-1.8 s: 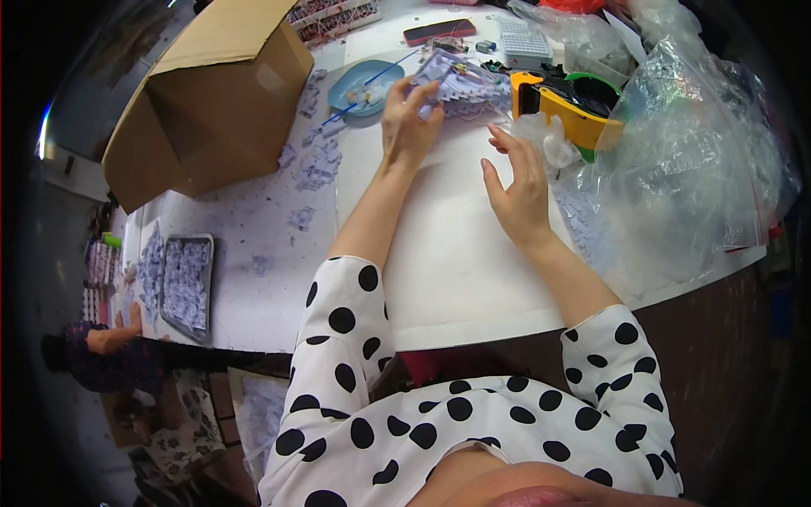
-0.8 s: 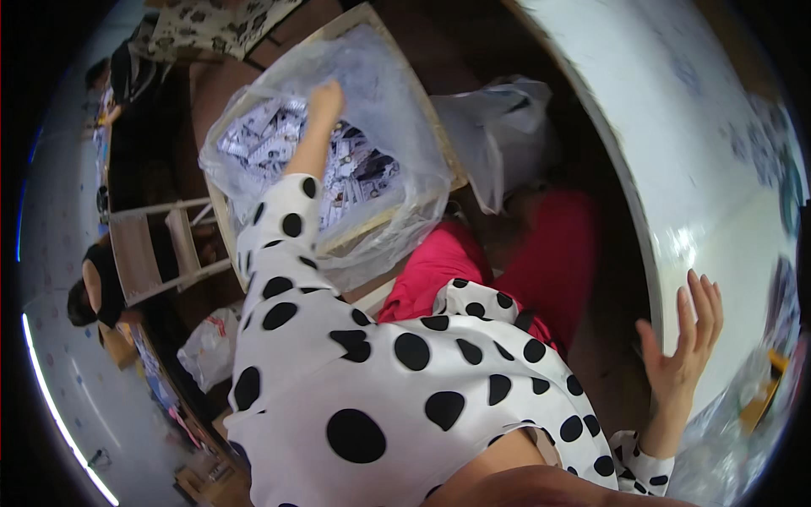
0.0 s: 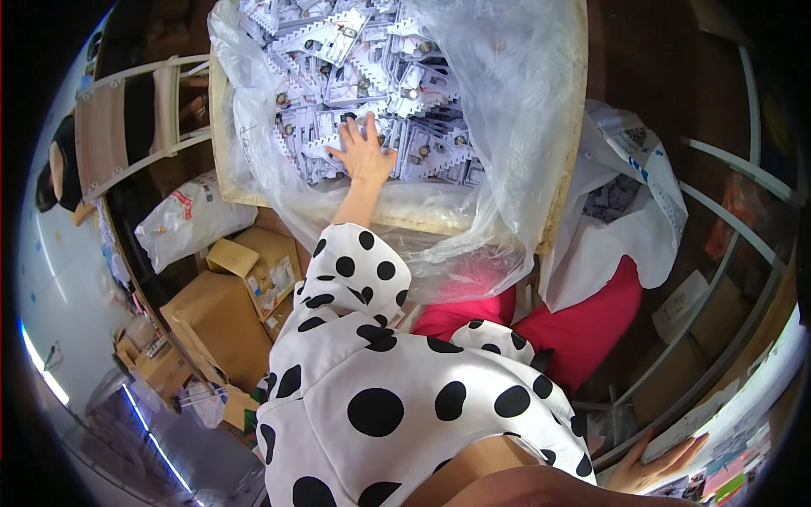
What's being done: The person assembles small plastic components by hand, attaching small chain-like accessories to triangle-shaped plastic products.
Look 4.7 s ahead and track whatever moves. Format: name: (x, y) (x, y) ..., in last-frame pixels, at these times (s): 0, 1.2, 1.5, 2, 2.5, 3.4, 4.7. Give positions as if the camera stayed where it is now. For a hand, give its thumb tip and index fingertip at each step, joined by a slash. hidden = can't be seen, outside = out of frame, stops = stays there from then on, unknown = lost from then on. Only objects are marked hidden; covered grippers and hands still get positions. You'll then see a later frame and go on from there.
lavender serrated triangular shell: hidden hidden hidden (402, 86) (699, 407) (670, 410) (708, 486)
lavender serrated triangular shell: hidden hidden hidden (458, 113) (661, 467) (651, 463) (636, 467)
small motor with wires and speaker: hidden hidden hidden hidden hidden (677, 439) (655, 453)
left hand: (389, 150)/(370, 113) (372, 133)/(350, 110) (367, 133)/(347, 113) (431, 129)/(442, 83) (650, 450)/(648, 464) (664, 415)/(643, 445) (681, 496)/outside
right hand: (662, 430)/(698, 432) (661, 430)/(693, 433) (660, 429)/(692, 432) (652, 410)/(686, 398) (559, 497)/outside (622, 443)/(636, 454) (607, 454)/(619, 461)

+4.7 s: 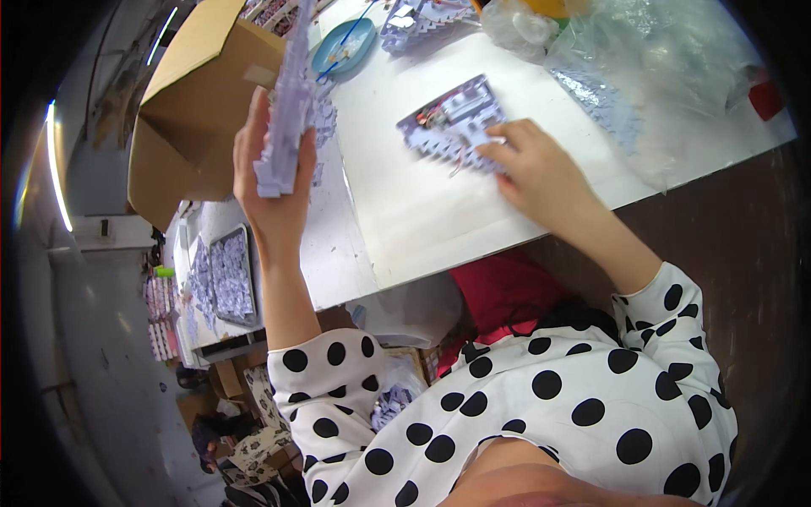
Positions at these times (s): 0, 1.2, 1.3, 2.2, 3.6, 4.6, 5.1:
lavender serrated triangular shell: (286, 108) (379, 185) stops
lavender serrated triangular shell: (456, 124) (474, 100) stops
small motor with wires and speaker: hidden (381, 244) (384, 241) (389, 210) (373, 221) (375, 257) (374, 231)
small motor with wires and speaker: (432, 117) (425, 95) stops
small lavender gearbox half: (284, 231) (284, 231) (284, 231) (284, 231) (284, 231) (284, 231) (326, 244)
left hand: (307, 137)/(263, 98) (357, 253)/(351, 244) (367, 249)/(363, 237) (411, 222)/(387, 206) (362, 234)/(364, 219) (286, 238)/(273, 215) (336, 258)/(317, 232)
right hand: (504, 172)/(487, 150) (395, 227)/(399, 218) (391, 199)/(394, 192) (380, 131)/(372, 131) (387, 217)/(370, 204) (390, 247)/(376, 247) (393, 226)/(378, 222)

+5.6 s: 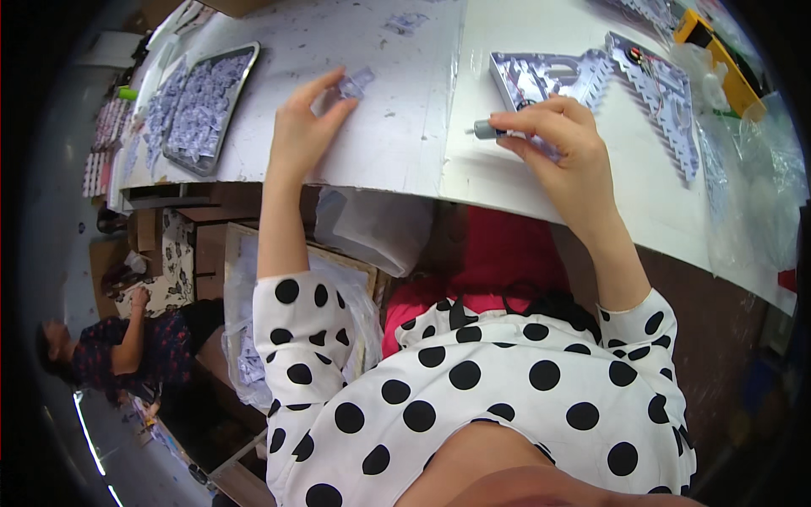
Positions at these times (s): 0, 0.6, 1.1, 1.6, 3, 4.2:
small motor with wires and speaker: (485, 129) (477, 139) (466, 131) (468, 152) (461, 152) (454, 160)
small lavender gearbox half: (355, 84) (340, 73) (328, 64) stops
small lavender gearbox half: (405, 23) (387, 65) (440, 145) (455, 163) stops
left hand: (354, 104)/(342, 70) (380, 73)/(390, 36) (434, 169)/(429, 101) (449, 183)/(448, 120) (434, 169)/(440, 155) (389, 1)/outside
right hand: (507, 141)/(497, 122) (501, 150)/(487, 133) (493, 144)/(480, 120) (495, 154)/(485, 147) (488, 155)/(486, 152) (478, 167)/(473, 162)

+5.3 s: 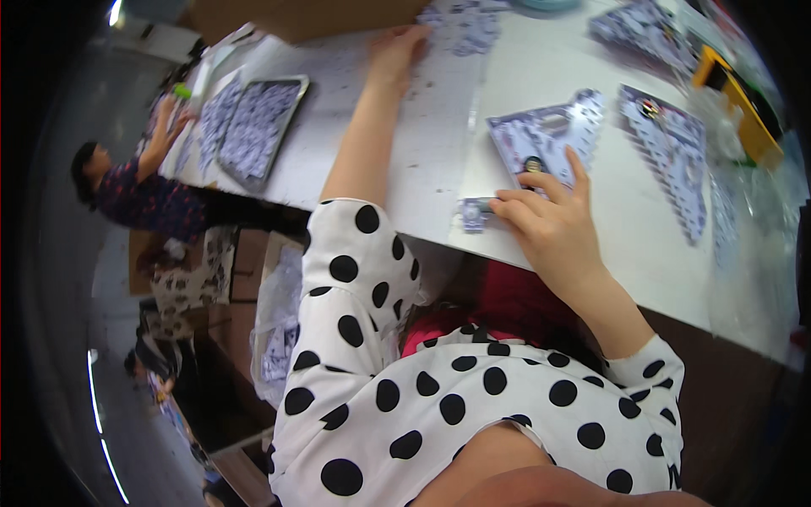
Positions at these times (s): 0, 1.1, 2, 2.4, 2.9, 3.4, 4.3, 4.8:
small motor with wires and speaker: (487, 207) hidden hidden hidden (517, 193) (533, 167) (561, 115) (556, 139)
small lavender gearbox half: (475, 214) (488, 205) (482, 206) (486, 209) (491, 206) (493, 198) (550, 104) (542, 139)
small lavender gearbox cover: hidden (474, 181) (469, 183) (474, 184) (499, 188) (493, 188) (550, 93) (540, 133)
left hand: (427, 26)/(423, 28) (458, 222)/(455, 193) (457, 226)/(461, 193) (461, 227)/(468, 196) (474, 223)/(486, 201) (487, 217)/(498, 199) (536, 134)/(531, 107) (529, 159)/(526, 132)
right hand: (507, 216)/(499, 209) (521, 208)/(529, 206) (512, 207)/(522, 209) (518, 210)/(529, 206) (543, 210)/(535, 200) (523, 206)/(524, 203) (599, 185)/(602, 137) (592, 105)/(589, 96)

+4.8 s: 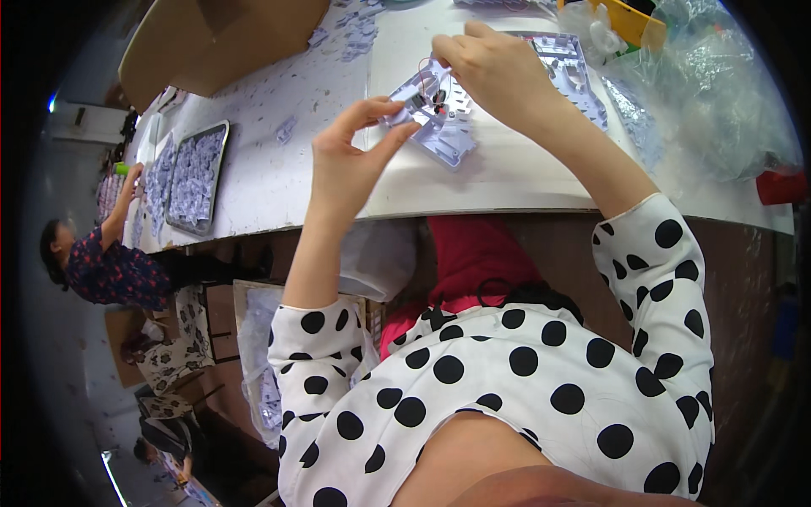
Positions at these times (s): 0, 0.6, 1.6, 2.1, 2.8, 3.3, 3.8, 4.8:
lavender serrated triangular shell: (437, 117) (437, 117) (443, 67) (514, 43) (511, 36) stops
lavender serrated triangular shell: (568, 74) (568, 74) (568, 85) (581, 167) (432, 145) (412, 154) stops
small motor with wires and speaker: (424, 104) (412, 108) (433, 65) (511, 35) stops
small motor with wires and speaker: (518, 43) (518, 43) (528, 61) (533, 154) (397, 180) (415, 157) (409, 156) (370, 128)
small lavender gearbox half: (416, 110) hidden (427, 88) hidden hidden hidden hidden hidden
small lavender gearbox cover: (412, 106) hidden (427, 86) hidden hidden hidden hidden hidden
left hand: (410, 132)/(400, 111) (429, 144)/(426, 118) (441, 122)/(423, 45) (492, 79)/(517, 12) (399, 191)/(387, 173) (414, 151)/(403, 143) (398, 169)/(405, 153) (338, 123)/(351, 124)
right hand: (456, 66)/(448, 59) (438, 110)/(437, 96) (601, 140)/(617, 100) (638, 240)/(655, 175) (509, 133)/(468, 94) (410, 167)/(406, 135) (435, 125)/(413, 111) (404, 136)/(391, 104)

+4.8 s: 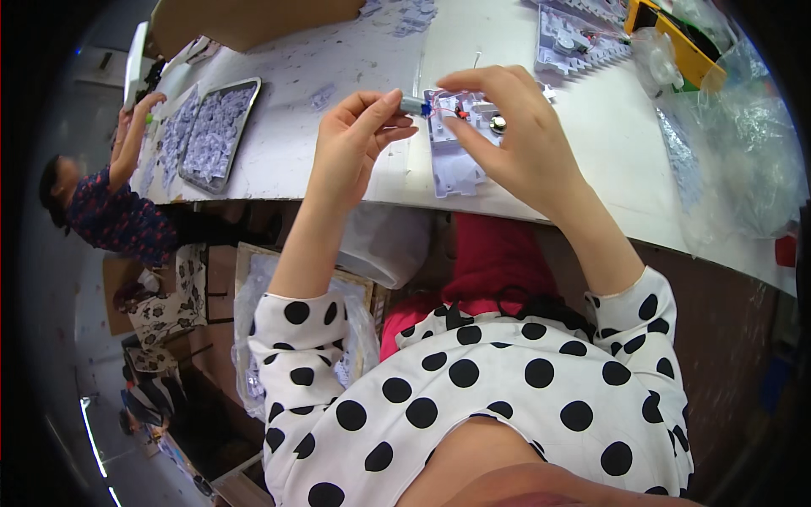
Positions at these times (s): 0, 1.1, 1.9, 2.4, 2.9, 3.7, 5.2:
small motor with wires and speaker: (416, 108) (376, 132) (389, 117) (386, 132) (400, 100) (394, 142) (383, 140)
small lavender gearbox half: (322, 96) (322, 96) (334, 120) (342, 116) stops
small lavender gearbox half: hidden hidden hidden hidden (367, 106) (388, 157) (374, 155)
left hand: (386, 96)/(399, 100) (355, 135)/(361, 136) (335, 140)/(323, 105) (385, 60)/(371, 30) (375, 118)/(359, 94) (383, 154)/(368, 133) (305, 178)/(294, 159)
right hand: (458, 122)/(451, 87) (385, 130)/(380, 119) (401, 124)/(398, 105) (397, 144)/(394, 129) (411, 112)/(418, 100) (414, 139)/(411, 137) (398, 135)/(395, 128)

